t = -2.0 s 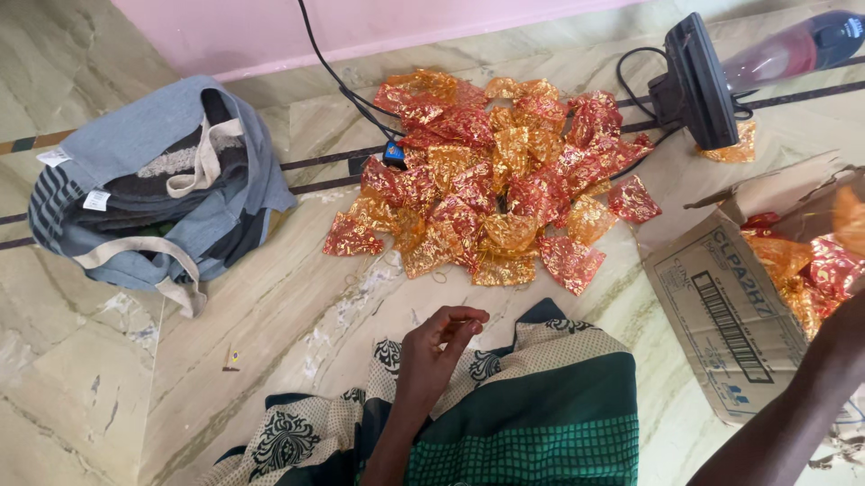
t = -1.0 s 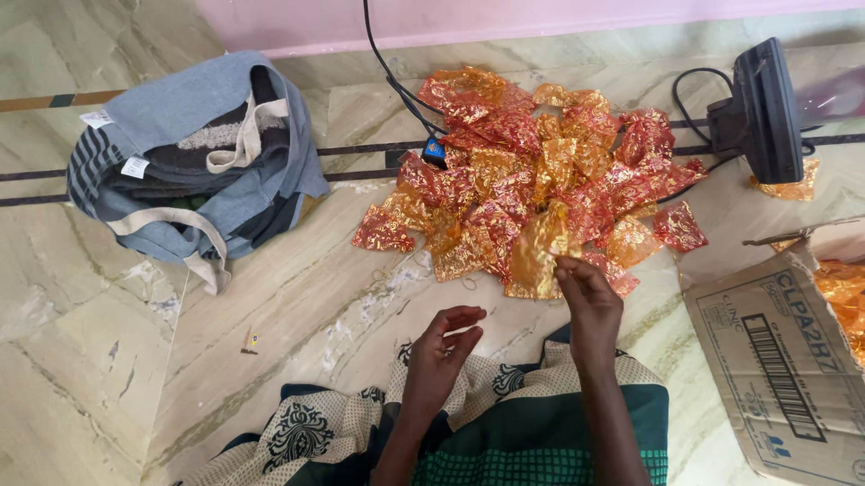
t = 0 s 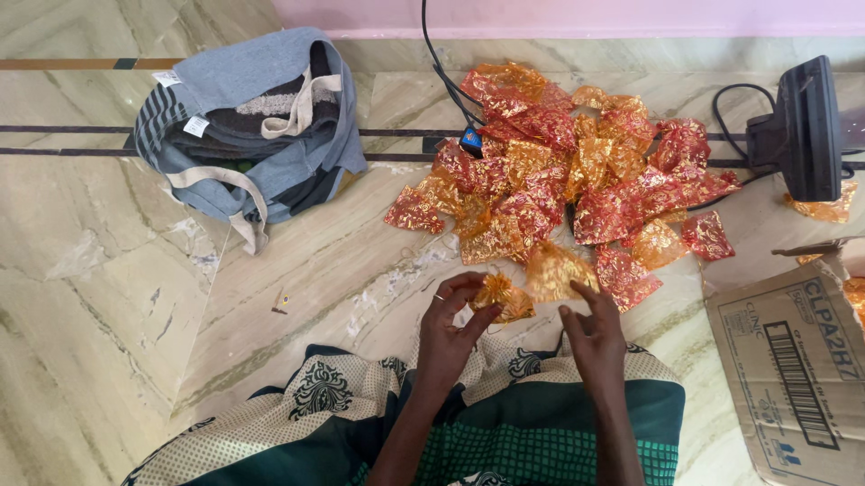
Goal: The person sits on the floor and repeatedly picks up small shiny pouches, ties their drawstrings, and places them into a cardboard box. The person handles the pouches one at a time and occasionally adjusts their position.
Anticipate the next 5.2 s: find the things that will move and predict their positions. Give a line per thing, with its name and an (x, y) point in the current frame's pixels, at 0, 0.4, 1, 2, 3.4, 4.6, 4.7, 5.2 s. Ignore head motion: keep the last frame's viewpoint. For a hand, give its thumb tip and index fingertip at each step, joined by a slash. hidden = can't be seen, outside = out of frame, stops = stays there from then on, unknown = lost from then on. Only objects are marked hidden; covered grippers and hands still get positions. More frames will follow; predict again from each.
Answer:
orange-gold shiny drawstring pouch: (503, 298) (538, 317) (535, 326) (540, 332) (524, 327) (516, 287) (513, 299) (515, 304)
orange-gold shiny drawstring pouch: (556, 270) (553, 238) stops
left hand: (498, 310)/(488, 288) (526, 340)/(519, 318) (518, 331)/(512, 316) (502, 319)/(500, 312) (454, 295)/(462, 283) (419, 285)/(425, 269) (433, 289)/(440, 277) (523, 344)/(529, 325)
right hand: (570, 310)/(576, 289) (553, 328)/(557, 310) (550, 340)/(552, 320) (576, 329)/(575, 313) (609, 323)/(606, 309) (625, 317)/(620, 304) (588, 320)/(587, 308) (539, 340)/(534, 318)

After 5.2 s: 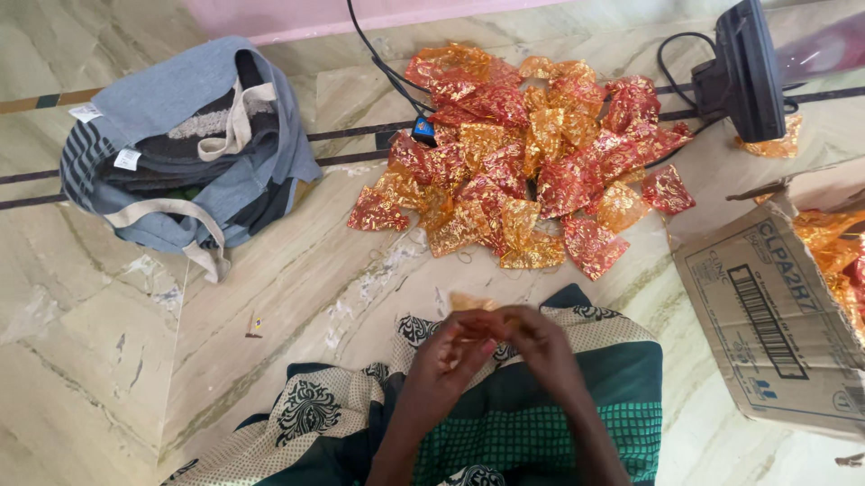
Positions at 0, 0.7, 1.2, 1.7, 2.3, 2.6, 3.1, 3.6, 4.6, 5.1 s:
orange-gold shiny drawstring pouch: (519, 223) (519, 223) (519, 223) (510, 248) (492, 363) (479, 346) (491, 338) (481, 340) (493, 332) (497, 328)
left hand: (488, 343)/(492, 321) (482, 344)/(480, 310) (457, 339)/(456, 303) (463, 339)/(462, 306) (484, 356)/(480, 315) (470, 329)/(468, 310) (483, 336)/(474, 319) (477, 347)/(487, 328) (478, 332)/(470, 326) (476, 335)/(465, 318)
right hand: (511, 332)/(503, 310) (753, 283)/(764, 265) (512, 272)/(511, 261) (529, 254)/(529, 243) (507, 312)/(500, 303) (576, 288)/(595, 254) (514, 324)/(511, 304) (541, 306)/(535, 292) (519, 328)/(518, 318) (533, 324)/(533, 311)

